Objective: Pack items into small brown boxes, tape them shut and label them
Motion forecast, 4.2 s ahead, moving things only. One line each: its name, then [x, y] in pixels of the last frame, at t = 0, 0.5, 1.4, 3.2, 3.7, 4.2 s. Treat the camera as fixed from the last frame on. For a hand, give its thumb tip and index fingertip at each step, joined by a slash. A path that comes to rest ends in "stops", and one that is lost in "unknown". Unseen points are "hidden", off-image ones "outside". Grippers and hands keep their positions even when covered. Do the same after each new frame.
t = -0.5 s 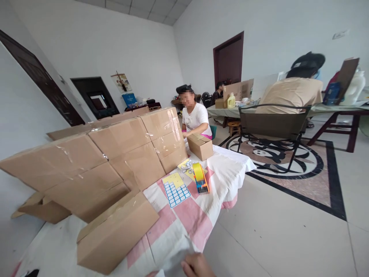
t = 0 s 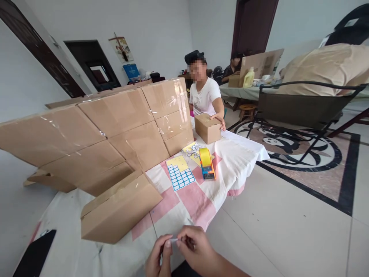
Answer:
sealed small brown box: [120, 209] [123, 207] [128, 206] [207, 217] [231, 142] hidden
small white label sticker: [174, 241] [178, 189] [159, 198] hidden hidden hidden
left hand: [171, 241]/[173, 238] [99, 205]/[88, 197] [103, 207]/[97, 199] [138, 223]/[141, 205] [165, 219]/[163, 207] [162, 219]/[163, 212]
right hand: [177, 245]/[178, 248] [182, 190]/[181, 192] [161, 201]/[159, 203] [237, 234]/[241, 189] [231, 151]/[255, 137] unknown

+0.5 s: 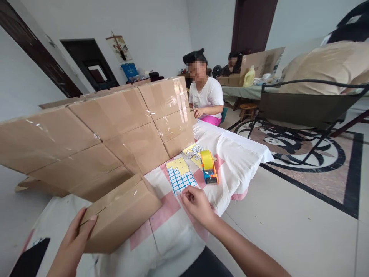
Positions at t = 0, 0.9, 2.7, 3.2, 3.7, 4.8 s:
sealed small brown box: [120, 214] [126, 214] [207, 222] [234, 142] hidden hidden
small white label sticker: [179, 193] [159, 205] hidden hidden hidden hidden
small brown box with torn flaps: [33, 186] [33, 186] [33, 186] [33, 186] [33, 186] [42, 170]
left hand: [93, 214]/[82, 204] [98, 215]/[92, 206] [135, 235]/[139, 212] [165, 225]/[164, 212] [162, 226]/[164, 218] [55, 178]/[53, 170]
right hand: [183, 195]/[182, 197] [161, 207]/[158, 210] [245, 246]/[247, 194] [234, 153]/[260, 137] unknown

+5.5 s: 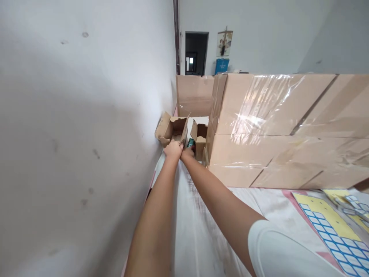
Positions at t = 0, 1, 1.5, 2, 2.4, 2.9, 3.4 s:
small brown box with torn flaps: [174, 131] [183, 222] outside outside outside outside outside
green and white drink carton: [191, 144] [267, 234] outside hidden outside outside outside
left hand: [183, 145]/[180, 146] [210, 261]/[194, 235] unknown
right hand: [180, 152]/[184, 150] [284, 252]/[271, 243] outside unknown

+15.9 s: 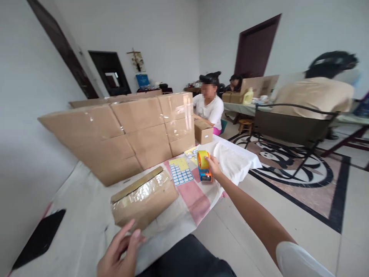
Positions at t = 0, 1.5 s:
tape dispenser with yellow tape: [204, 166] [188, 165]
left hand: [136, 226]/[132, 222] [164, 199]/[160, 185]
right hand: [204, 154]/[203, 159] [150, 174]/[151, 174]

